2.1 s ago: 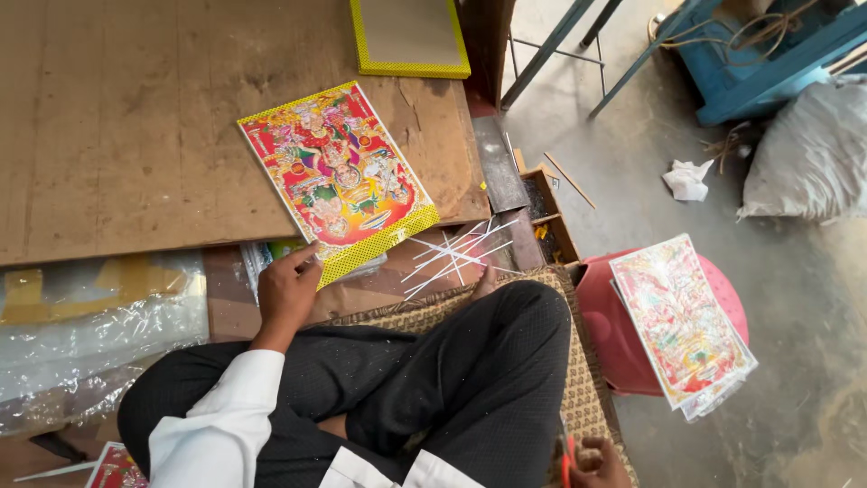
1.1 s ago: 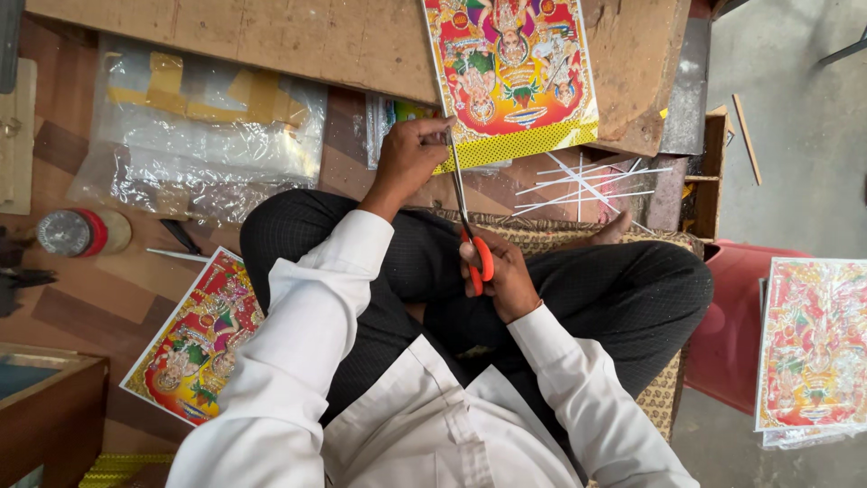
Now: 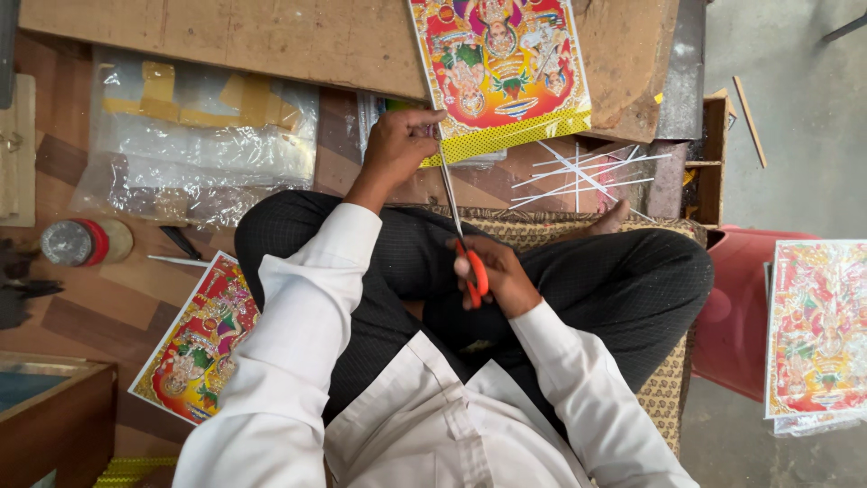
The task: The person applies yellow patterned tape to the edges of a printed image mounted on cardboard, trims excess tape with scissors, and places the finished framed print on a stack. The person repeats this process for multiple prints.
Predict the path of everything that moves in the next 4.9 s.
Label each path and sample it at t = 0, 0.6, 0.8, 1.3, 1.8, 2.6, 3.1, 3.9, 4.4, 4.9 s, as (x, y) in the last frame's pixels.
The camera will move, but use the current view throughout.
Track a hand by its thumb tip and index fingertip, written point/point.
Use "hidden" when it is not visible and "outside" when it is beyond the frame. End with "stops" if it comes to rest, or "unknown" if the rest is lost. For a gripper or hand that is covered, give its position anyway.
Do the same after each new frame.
cardboard-backed deity print with yellow tape: (499, 47) (503, 41) (503, 41) (499, 31) (632, 12) (500, 177) (494, 174) (482, 174) (466, 175) (511, 172)
orange-handled scissors: (463, 247) (631, 418) (623, 425) (604, 419) stops
yellow patterned tape roll: hidden (413, 107) (328, 22) (319, 23) (305, 19) stops
left hand: (437, 146)/(443, 113) (420, 123)/(412, 64) (345, 50)/outside (351, 49)/outside (524, 76)/outside (428, 151)/(423, 124) (414, 129)/(413, 139) (417, 109)/(406, 144) stops
right hand: (458, 262)/(450, 246) (620, 434)/(652, 410) (625, 418)/(646, 397) (467, 127)/(459, 117) (596, 141)/(614, 128) (577, 183)/(581, 159) (594, 159)/(593, 172) (584, 152)/(615, 129) (485, 130)/(508, 139) (463, 173)/(447, 138)

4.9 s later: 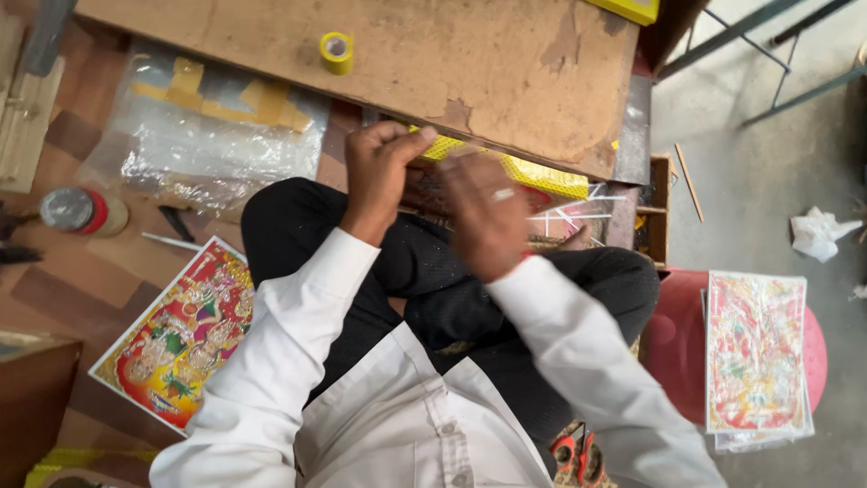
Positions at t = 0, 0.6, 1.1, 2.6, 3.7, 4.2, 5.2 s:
cardboard-backed deity print with yellow tape: (504, 176) (489, 183) (485, 207) (481, 195) (450, 87) (453, 79) (447, 91)
left hand: (428, 129)/(419, 152) (422, 150)/(420, 165) (414, 187)/(412, 198) (411, 166)/(407, 151) (434, 164)/(426, 148) (436, 159)/(431, 151) (430, 161)/(426, 155)
right hand: (463, 179)/(453, 145) (541, 216)/(547, 202) (498, 229)/(493, 215) (550, 206)/(552, 186) (672, 188)/(672, 188) (642, 223)/(646, 222) (649, 179)/(651, 185)

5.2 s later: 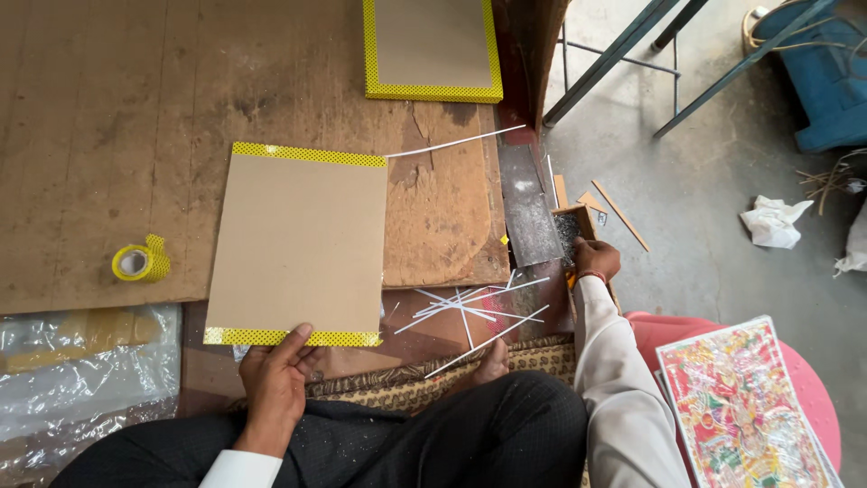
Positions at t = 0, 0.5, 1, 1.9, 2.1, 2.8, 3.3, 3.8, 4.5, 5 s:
left hand: (302, 330)/(296, 324) (303, 315)/(302, 311) (311, 322)/(305, 322) (299, 311)/(310, 316) (299, 311)/(309, 317) (299, 313)/(305, 322) (299, 310)/(304, 326) (300, 310)/(307, 318) (302, 310)/(307, 320) (287, 305)/(301, 322)
right hand: (578, 236)/(583, 240) (591, 211)/(589, 208) (349, 335)/(349, 330) (327, 326)/(325, 324) (326, 328)/(323, 326) (321, 324)/(319, 326) (321, 312)/(316, 315) (323, 315)/(320, 314) (326, 315)/(323, 317) (315, 323)/(313, 322)

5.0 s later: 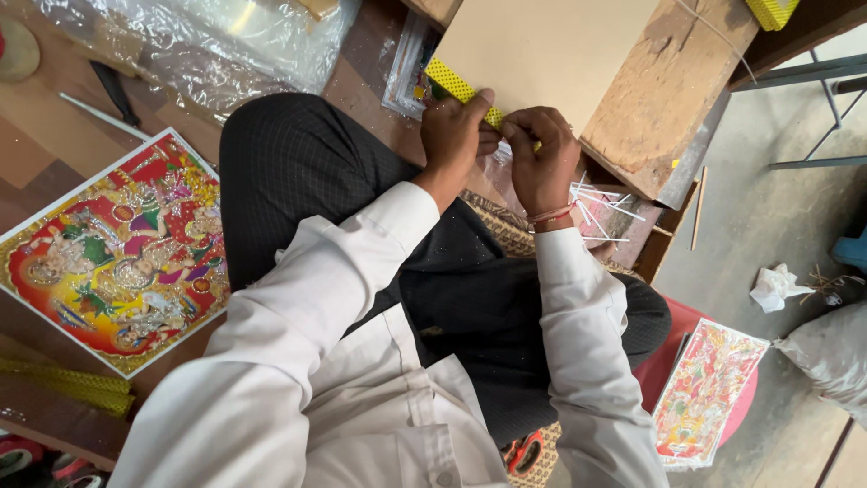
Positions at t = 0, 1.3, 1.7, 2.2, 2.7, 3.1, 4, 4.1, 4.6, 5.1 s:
cardboard-backed deity print with yellow tape: (545, 30) (550, 31) (551, 33) (544, 49) (541, 51) (543, 48) (544, 43) (547, 39) stops
left hand: (488, 91)/(483, 115) (499, 97)/(494, 118) (497, 99)/(494, 117) (505, 117)/(502, 114) (503, 114)/(499, 109) (501, 105)/(487, 97) (494, 97)/(495, 116) (494, 98)/(495, 114) (496, 105)/(495, 120) (501, 98)/(498, 122)
right hand: (514, 124)/(515, 122) (515, 121)/(518, 124) (525, 114)/(526, 114) (617, 119)/(621, 115) (534, 145)/(549, 136) (514, 146)/(529, 130) (505, 152)/(517, 125) (498, 158)/(511, 126) (496, 160)/(496, 136) (521, 132)/(524, 123)

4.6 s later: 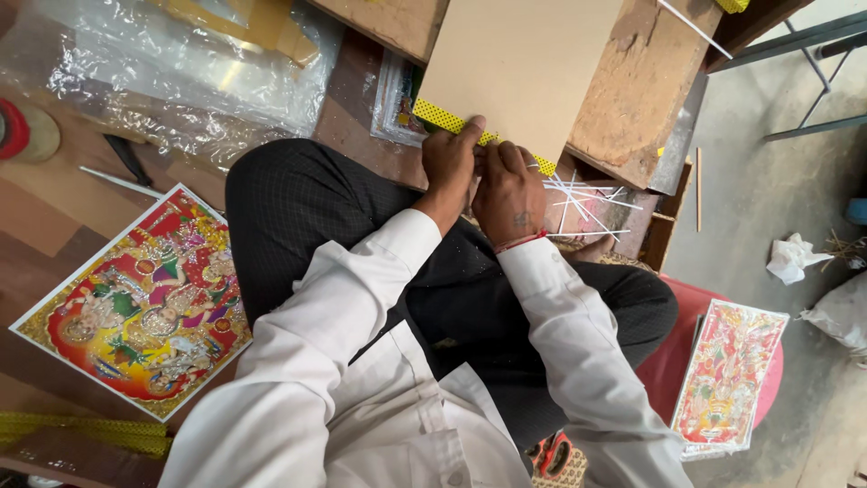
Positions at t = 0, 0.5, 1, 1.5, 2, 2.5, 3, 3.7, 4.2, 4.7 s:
left hand: (480, 120)/(481, 134) (485, 113)/(485, 136) (487, 116)/(490, 132) (484, 125)/(486, 137) (486, 129)/(484, 140) (484, 112)/(483, 134) (492, 135)/(490, 133) (478, 142)/(485, 147) (493, 152)/(493, 152) (482, 140)/(490, 147)
right hand: (487, 172)/(484, 150) (507, 143)/(509, 134) (506, 133)/(513, 135) (511, 144)/(515, 129) (504, 147)/(504, 137) (518, 159)/(525, 144) (500, 165)/(508, 145) (500, 150)/(505, 141) (505, 152)/(505, 141) (500, 147)/(507, 138)

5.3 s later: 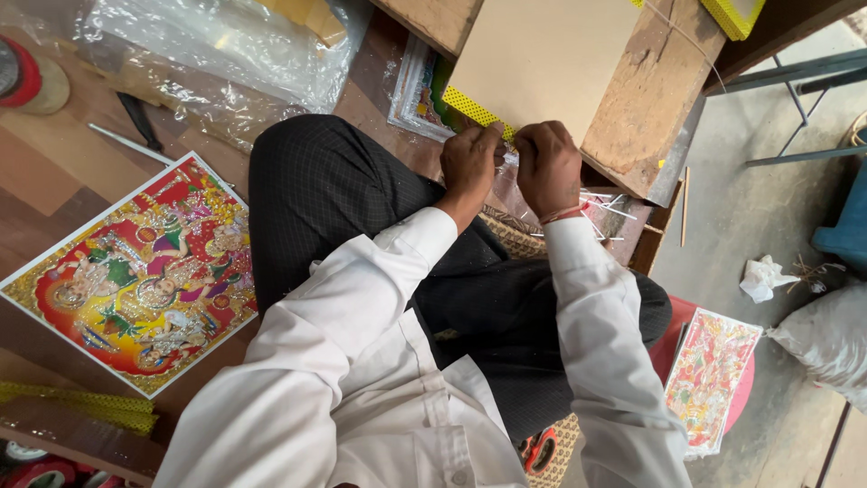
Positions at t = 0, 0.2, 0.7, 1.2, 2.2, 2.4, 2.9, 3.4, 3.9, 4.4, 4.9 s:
cardboard-backed deity print with yellow tape: (542, 54) (544, 56) (540, 59) (539, 58) (533, 58) (536, 56) (547, 43) (526, 64) (588, 54) (630, 33) (655, 60)
orange-handled scissors: (536, 449) (536, 449) (536, 449) (536, 449) (536, 449) (536, 449) (536, 449) (536, 449) (529, 430) (551, 430) (583, 364)
left hand: (498, 122)/(505, 145) (497, 124)/(503, 142) (501, 118)/(495, 133) (518, 139)/(509, 134) (454, 101)/(445, 90) (432, 92)/(438, 95) (436, 89)/(437, 82) (513, 151)/(521, 142) (546, 166)/(562, 148) (550, 174)/(565, 147) (562, 203)/(578, 175)
right hand: (524, 138)/(523, 136) (530, 129)/(532, 129) (520, 130)/(533, 131) (574, 174)/(567, 173) (549, 171)/(551, 164) (567, 181)/(546, 175) (566, 166)/(564, 155) (579, 256)/(592, 238) (513, 446)/(531, 433) (573, 444)/(535, 416) (584, 413)/(530, 330)

